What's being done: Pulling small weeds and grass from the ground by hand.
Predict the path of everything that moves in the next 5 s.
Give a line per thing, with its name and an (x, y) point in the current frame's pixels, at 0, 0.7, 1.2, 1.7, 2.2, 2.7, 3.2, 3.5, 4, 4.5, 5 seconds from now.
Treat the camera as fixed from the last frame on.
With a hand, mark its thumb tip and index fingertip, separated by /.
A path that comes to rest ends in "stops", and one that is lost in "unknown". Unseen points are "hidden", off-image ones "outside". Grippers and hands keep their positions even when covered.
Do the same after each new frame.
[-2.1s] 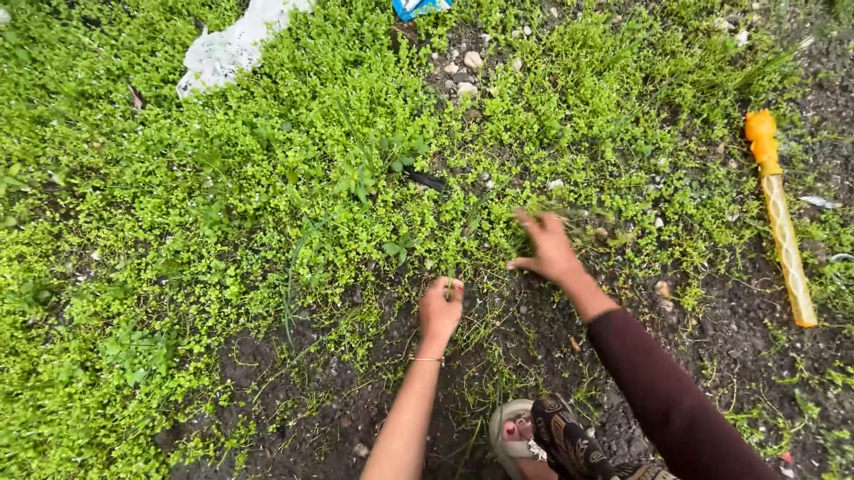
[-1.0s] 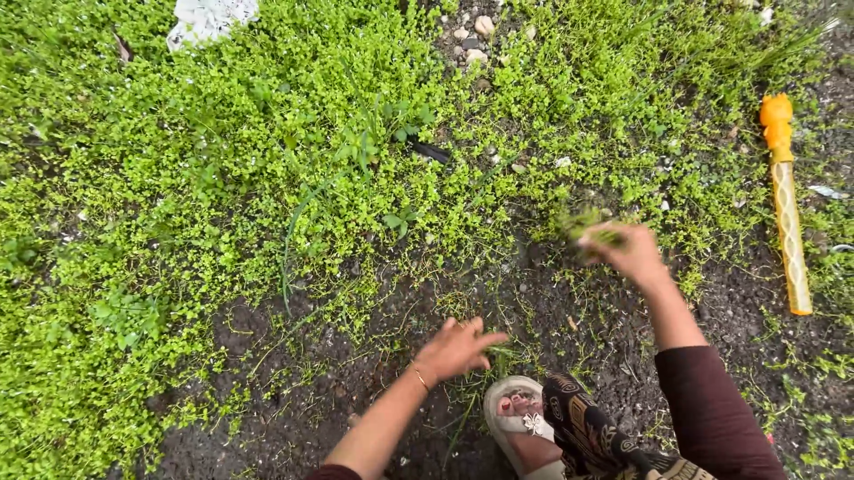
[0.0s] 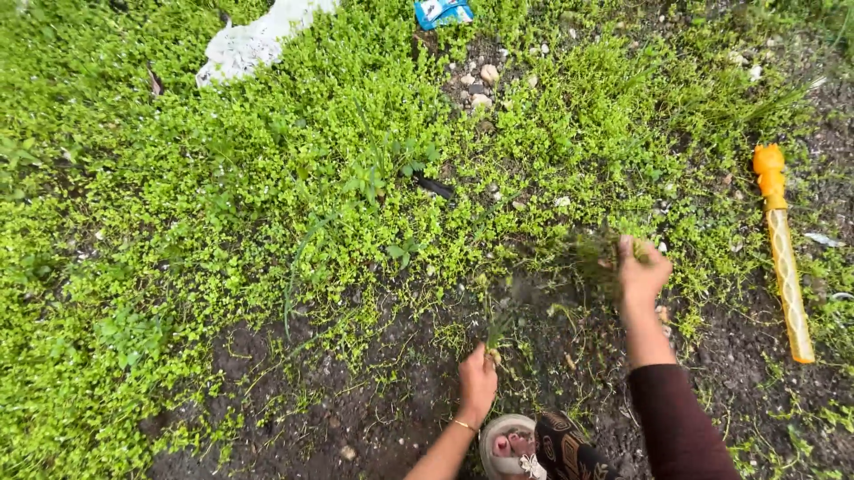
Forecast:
bunch of leafy green weeds: (603, 256) (552, 245) (468, 246) (503, 246) (472, 229) (490, 245) (440, 231) (403, 258) (407, 241) (424, 280) (338, 267)
bunch of grass blades and weeds: (495, 336) (407, 259) (416, 284) (421, 279) (434, 261) (391, 279) (340, 347) (346, 334) (313, 261) (293, 261) (286, 272)
left hand: (491, 354)/(492, 344) (401, 273)/(401, 268) (429, 312)/(415, 285) (422, 300)/(419, 283) (428, 275)/(435, 262) (396, 290)/(397, 285) (319, 358)/(340, 333) (332, 351)/(339, 338) (318, 289)/(296, 269) (313, 274)/(317, 274) (304, 285)/(315, 292)
right hand: (623, 235)/(618, 237) (557, 240)/(554, 235) (447, 283)/(445, 240) (506, 238)/(504, 227) (476, 231)/(458, 212) (485, 243)/(489, 239) (433, 229)/(434, 218) (385, 268)/(393, 248) (409, 260)/(394, 237) (424, 285)/(418, 279) (349, 285)/(329, 263)

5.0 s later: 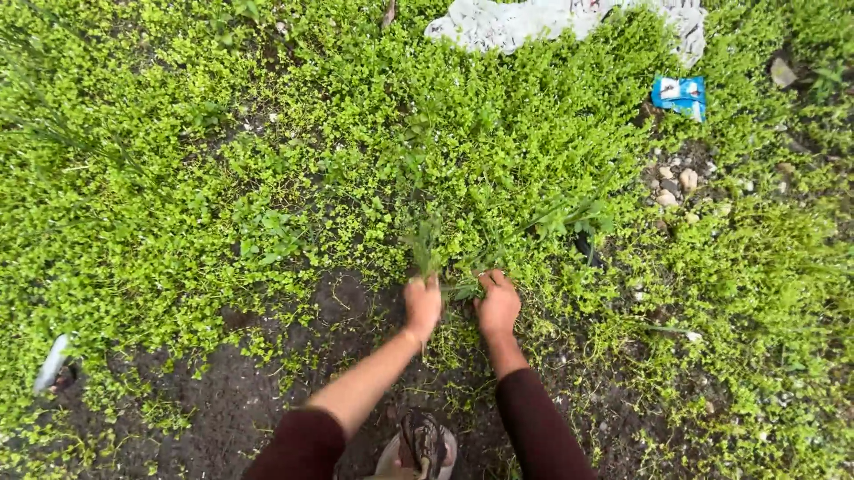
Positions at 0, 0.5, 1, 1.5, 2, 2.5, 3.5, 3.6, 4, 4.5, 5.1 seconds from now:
bunch of leafy green weeds: (480, 281) (490, 383) (463, 331) (500, 336) (485, 316) (451, 252) (505, 244) (500, 239) (504, 254) (572, 311) (532, 263)
bunch of grass blades and weeds: (426, 251) (421, 286) (426, 294) (383, 278) (406, 275) (368, 248) (373, 222) (367, 221) (344, 224) (409, 227) (509, 254)
left hand: (434, 272)/(436, 283) (433, 310)/(437, 324) (443, 318)/(446, 333) (384, 268)/(397, 285) (405, 302)/(400, 283) (361, 268)/(348, 248) (374, 250)/(371, 225) (367, 249)/(364, 224) (354, 250)/(351, 234) (415, 250)/(410, 237) (482, 262)/(507, 249)
right hand: (478, 303)/(477, 273) (489, 392)/(495, 365) (466, 344)/(458, 328) (505, 347)/(499, 325) (478, 327)/(477, 309) (439, 267)/(455, 228) (469, 249)/(518, 230) (471, 240)/(504, 225) (499, 256)/(502, 256) (613, 312)/(600, 324) (530, 279)/(541, 252)

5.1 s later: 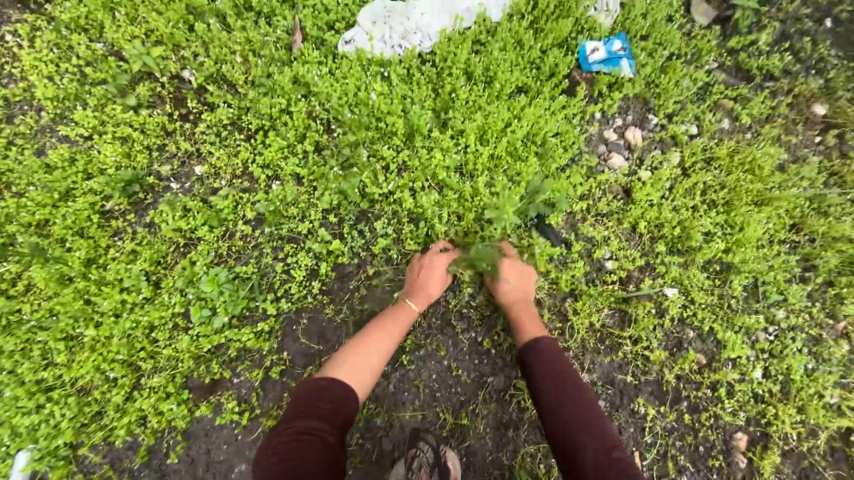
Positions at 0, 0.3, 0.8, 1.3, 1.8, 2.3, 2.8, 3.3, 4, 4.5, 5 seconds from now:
bunch of leafy green weeds: (491, 261) (510, 266) (570, 268) (563, 270) (593, 354) (602, 312) (576, 343) (549, 305) (498, 304) (497, 207) (492, 222)
bunch of grass blades and weeds: (464, 259) (457, 239) (427, 264) (399, 267) (507, 274) (496, 242) (486, 247) (389, 253) (441, 208) (440, 197) (389, 229)
left hand: (440, 273)/(461, 254) (450, 259)/(450, 250) (426, 274)/(432, 274) (401, 286)/(399, 281) (477, 285)/(490, 267) (469, 266)/(476, 240) (459, 275)/(467, 250) (402, 276)/(400, 263) (456, 232)/(426, 198) (427, 223)/(417, 203) (392, 256)/(386, 240)
right hand: (493, 277)/(498, 247) (510, 282)/(504, 255) (546, 267)/(582, 253) (553, 276)/(566, 267) (596, 345)/(607, 341) (595, 320)/(603, 305) (593, 335)/(602, 331) (541, 314)/(556, 311) (510, 311)/(502, 292) (487, 228)/(506, 200) (509, 238)/(514, 222)

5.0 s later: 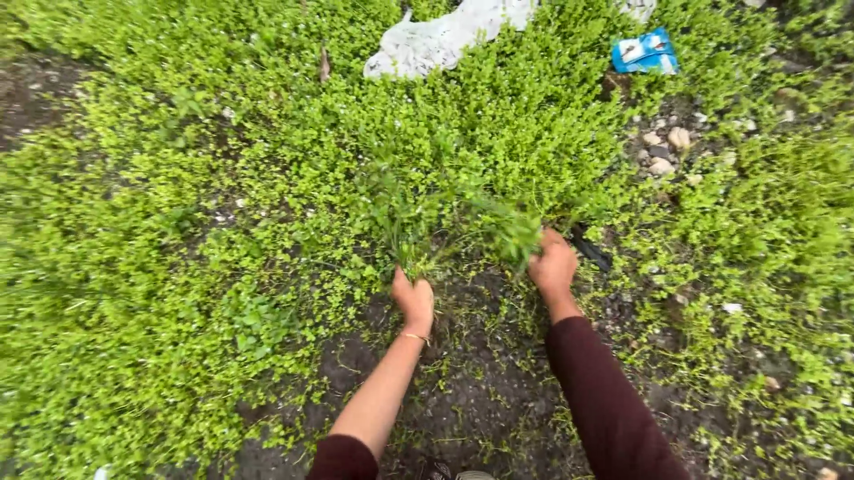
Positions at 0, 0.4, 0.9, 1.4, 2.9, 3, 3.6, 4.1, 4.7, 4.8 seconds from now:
bunch of leafy green weeds: (515, 235) (563, 262) (642, 363) (771, 403) hidden hidden hidden hidden hidden hidden
bunch of grass blades and weeds: (411, 248) (358, 313) (354, 321) (724, 328) hidden hidden hidden hidden hidden hidden
left hand: (415, 275)/(408, 260) (351, 329)/(341, 318) (366, 319)/(364, 315) (710, 354)/(711, 335) outside (769, 434)/(753, 432) (844, 445)/(850, 404) outside outside (848, 443)/(850, 443)
right hand: (534, 250)/(538, 233) (560, 284)/(556, 286) (672, 363)/(674, 360) (705, 408)/(774, 388) outside outside outside outside outside outside

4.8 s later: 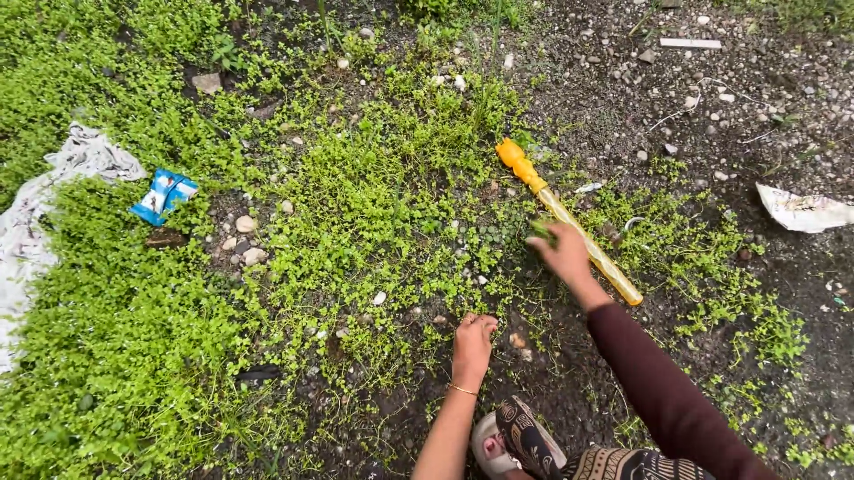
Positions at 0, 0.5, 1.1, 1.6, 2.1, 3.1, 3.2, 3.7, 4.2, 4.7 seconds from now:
small clump of green weeds: (542, 233) (532, 243) (543, 254) (546, 259) (525, 251) (546, 309) (583, 288) (521, 297) (478, 321) (487, 332)
left hand: (490, 324)/(493, 322) (490, 323)/(485, 316) (469, 319)/(458, 307) (474, 320)/(467, 315) (486, 334)/(479, 323) (465, 342)/(473, 338) (466, 350)/(475, 345) (485, 348)/(470, 315) (449, 330)/(460, 330) (370, 327)/(371, 322)
right hand: (529, 240)/(535, 226) (540, 253)/(533, 239) (534, 257)/(542, 238) (534, 264)/(543, 252) (531, 264)/(525, 249) (562, 314)/(553, 306) (589, 283)/(585, 285) (528, 312)/(517, 289) (493, 331)/(482, 307) (501, 340)/(488, 327)

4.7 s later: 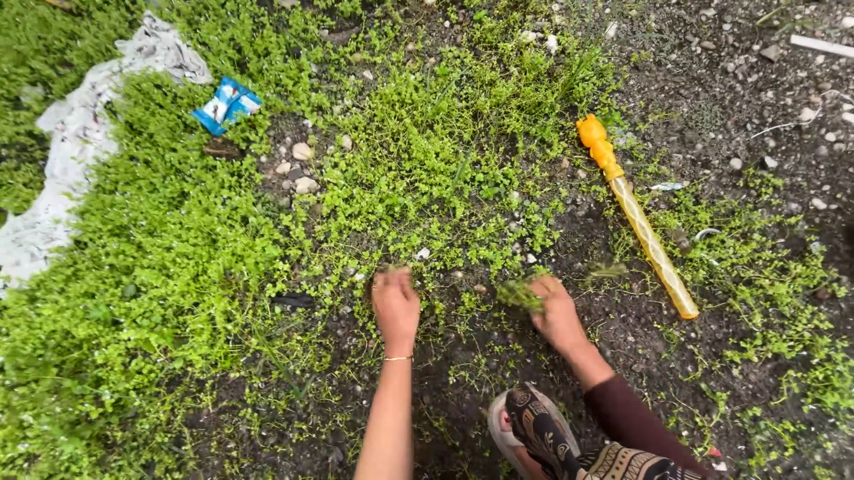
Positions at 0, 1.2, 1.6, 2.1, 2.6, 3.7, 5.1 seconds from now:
small clump of green weeds: (520, 293) (425, 292) (413, 281) (383, 313) (469, 291) hidden hidden
left hand: (401, 275)/(402, 270) (374, 306)/(352, 283) (376, 302)/(374, 294) (347, 372)/(346, 371) (392, 340)/(376, 317) (439, 243)/(425, 204) (498, 244)/(495, 224)
right hand: (533, 304)/(522, 289) (428, 312)/(423, 285) (426, 286)/(412, 275) (393, 331)/(367, 301) (473, 295)/(464, 290) (465, 240)/(451, 213) (555, 197)/(557, 196)

